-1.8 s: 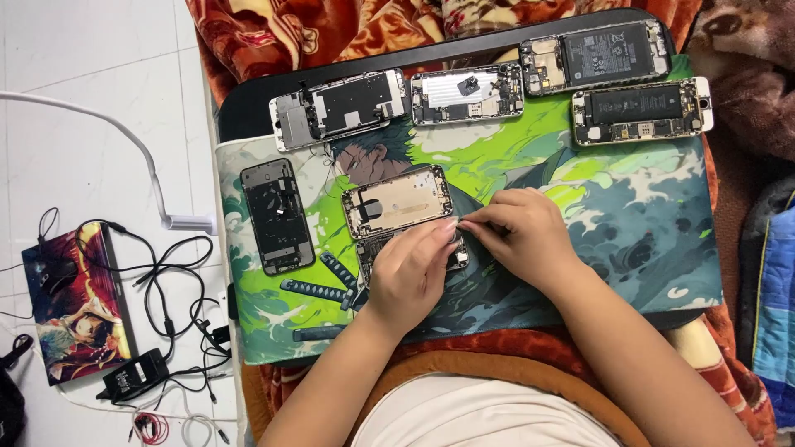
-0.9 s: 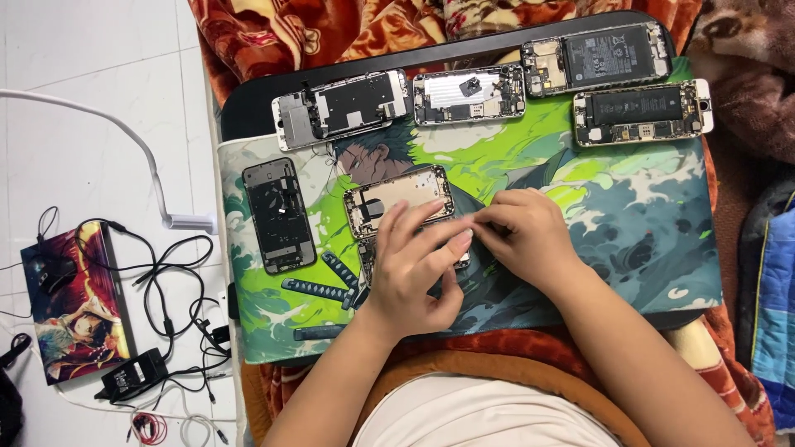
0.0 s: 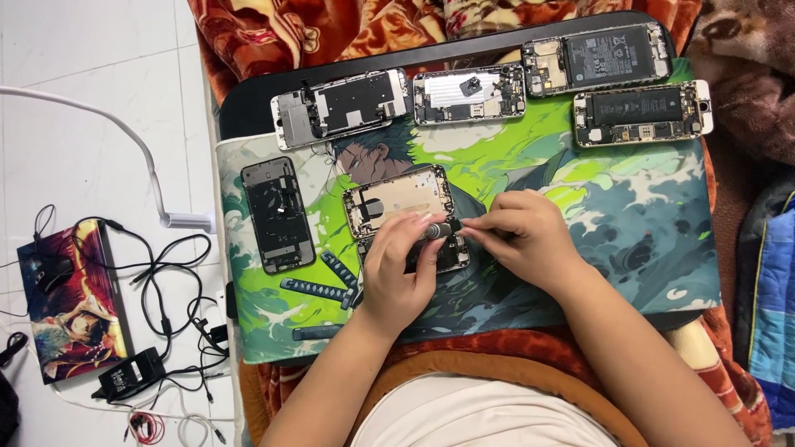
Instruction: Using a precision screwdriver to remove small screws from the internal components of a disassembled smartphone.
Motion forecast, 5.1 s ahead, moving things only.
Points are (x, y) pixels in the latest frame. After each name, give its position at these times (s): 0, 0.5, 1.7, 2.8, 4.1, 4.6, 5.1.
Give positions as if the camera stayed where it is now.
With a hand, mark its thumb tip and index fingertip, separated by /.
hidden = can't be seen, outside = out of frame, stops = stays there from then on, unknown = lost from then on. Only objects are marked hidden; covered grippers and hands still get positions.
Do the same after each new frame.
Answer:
small grey precision screwdriver: (439, 230) (433, 238) (456, 244) (449, 253) (461, 264) (460, 261) (428, 245)
left hand: (442, 236)/(430, 217) (442, 244)/(428, 224) (462, 268)/(490, 247) (451, 259)/(454, 244) (453, 287)/(482, 272) (447, 292)/(479, 276) (434, 250)/(419, 228)

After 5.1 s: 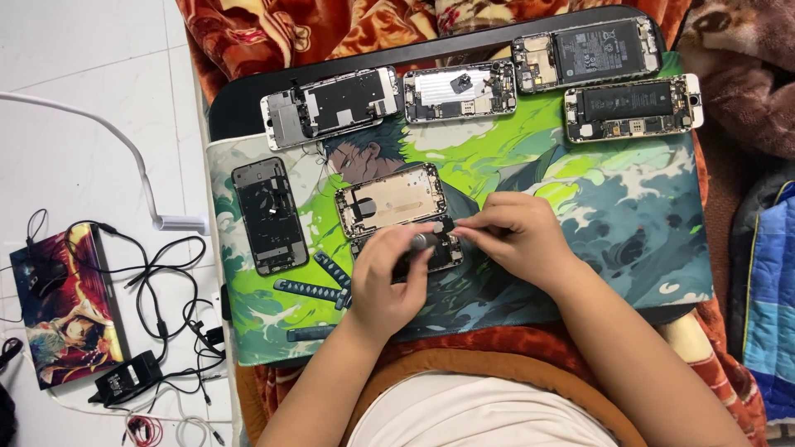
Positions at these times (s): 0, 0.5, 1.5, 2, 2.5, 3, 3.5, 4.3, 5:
small grey precision screwdriver: (424, 242) (429, 235) hidden hidden (452, 248) (442, 255) (454, 257) (439, 246) (426, 238)
left hand: (430, 247)/(415, 226) (441, 239)/(417, 218) (457, 272)/(475, 254) (451, 297)/(481, 275) (452, 266)/(469, 248) (452, 263)/(442, 244) (453, 264)/(461, 247) (458, 263)/(478, 250) (433, 244)/(404, 218)

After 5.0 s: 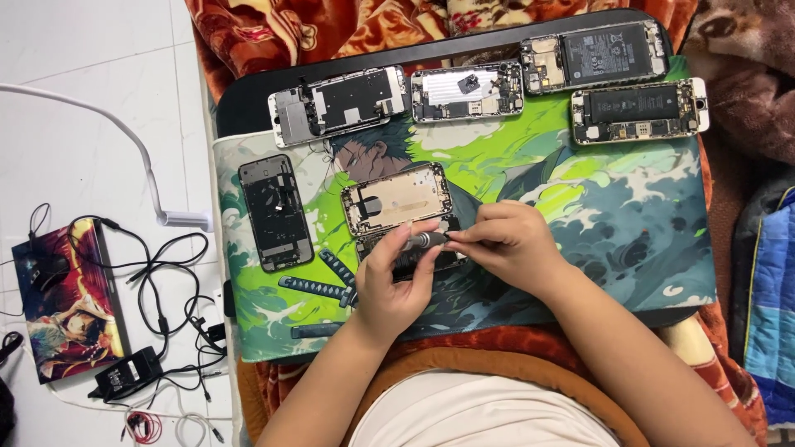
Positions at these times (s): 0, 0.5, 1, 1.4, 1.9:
small grey precision screwdriver: (429, 240) (423, 232) (407, 229) (407, 237) (340, 217)
left hand: (436, 246)/(407, 220) (434, 236)/(396, 211) (421, 240)/(388, 212) (421, 243)/(391, 215) (361, 223)/(299, 205)
right hand: (453, 237)/(455, 236) (466, 227)/(461, 228) (462, 240)/(466, 236) (467, 225)/(463, 226) (428, 224)/(430, 224)

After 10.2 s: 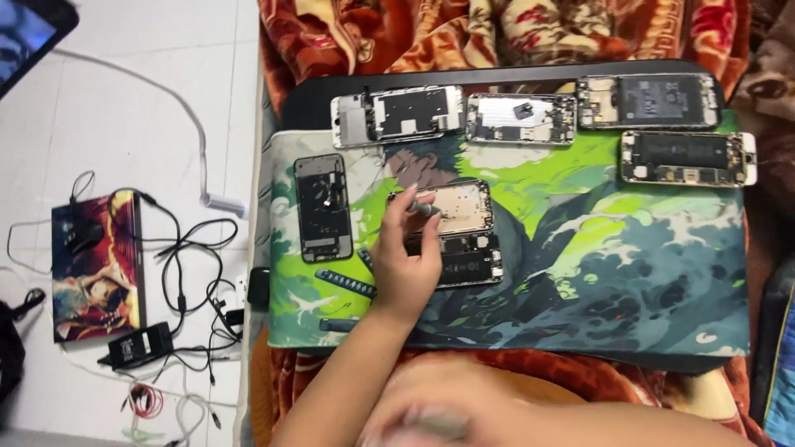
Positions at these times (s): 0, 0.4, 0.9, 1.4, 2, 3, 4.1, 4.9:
small grey precision screwdriver: (424, 209) (423, 202) (467, 177) (454, 179) (468, 187) (495, 218) hidden hidden
left hand: (435, 218)/(409, 187) (438, 213)/(411, 181) (472, 195)/(472, 145) (463, 192)/(450, 144) (472, 200)/(470, 159) (496, 227)/(513, 197) (531, 245)/(543, 234) (539, 251)/(545, 247)
right hand: (418, 417)/(391, 401) (501, 241)/(498, 220) (477, 207)/(477, 203) (477, 209)/(480, 205) (478, 209)/(480, 209) (489, 278)/(518, 211) (496, 272)/(521, 231) (503, 270)/(516, 214)

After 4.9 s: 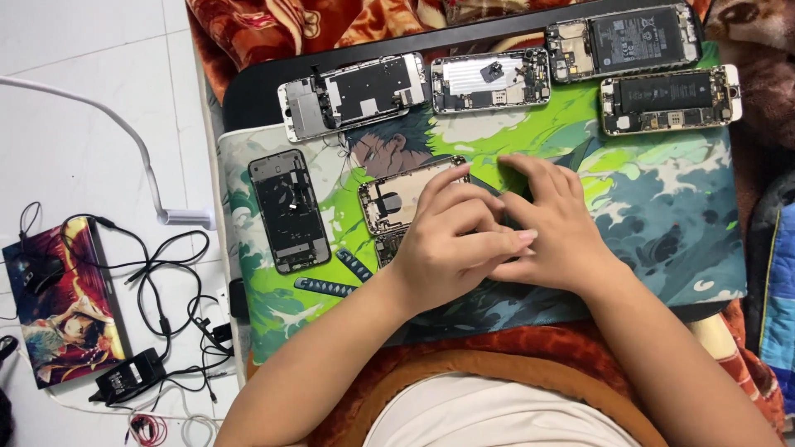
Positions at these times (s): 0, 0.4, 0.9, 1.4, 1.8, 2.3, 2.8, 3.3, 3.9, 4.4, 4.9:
small grey precision screwdriver: hidden hidden hidden hidden (401, 160) (415, 172) (411, 174) (398, 169) (399, 168) (405, 172) (403, 176)
left hand: (519, 243)/(525, 241) (508, 240)/(517, 241) (492, 244)/(515, 240) (493, 244)/(517, 237) (400, 162)/(393, 129) (413, 182)/(417, 145) (408, 173)/(401, 141) (398, 159)/(382, 132) (400, 161)/(386, 133) stops
right hand: (487, 259)/(492, 198) (488, 259)/(493, 205) (482, 263)/(491, 205) (481, 262)/(495, 208) (475, 270)/(501, 223) (475, 271)/(501, 221) (470, 242)/(486, 204) (427, 202)/(432, 194) (429, 199)/(433, 195) stops

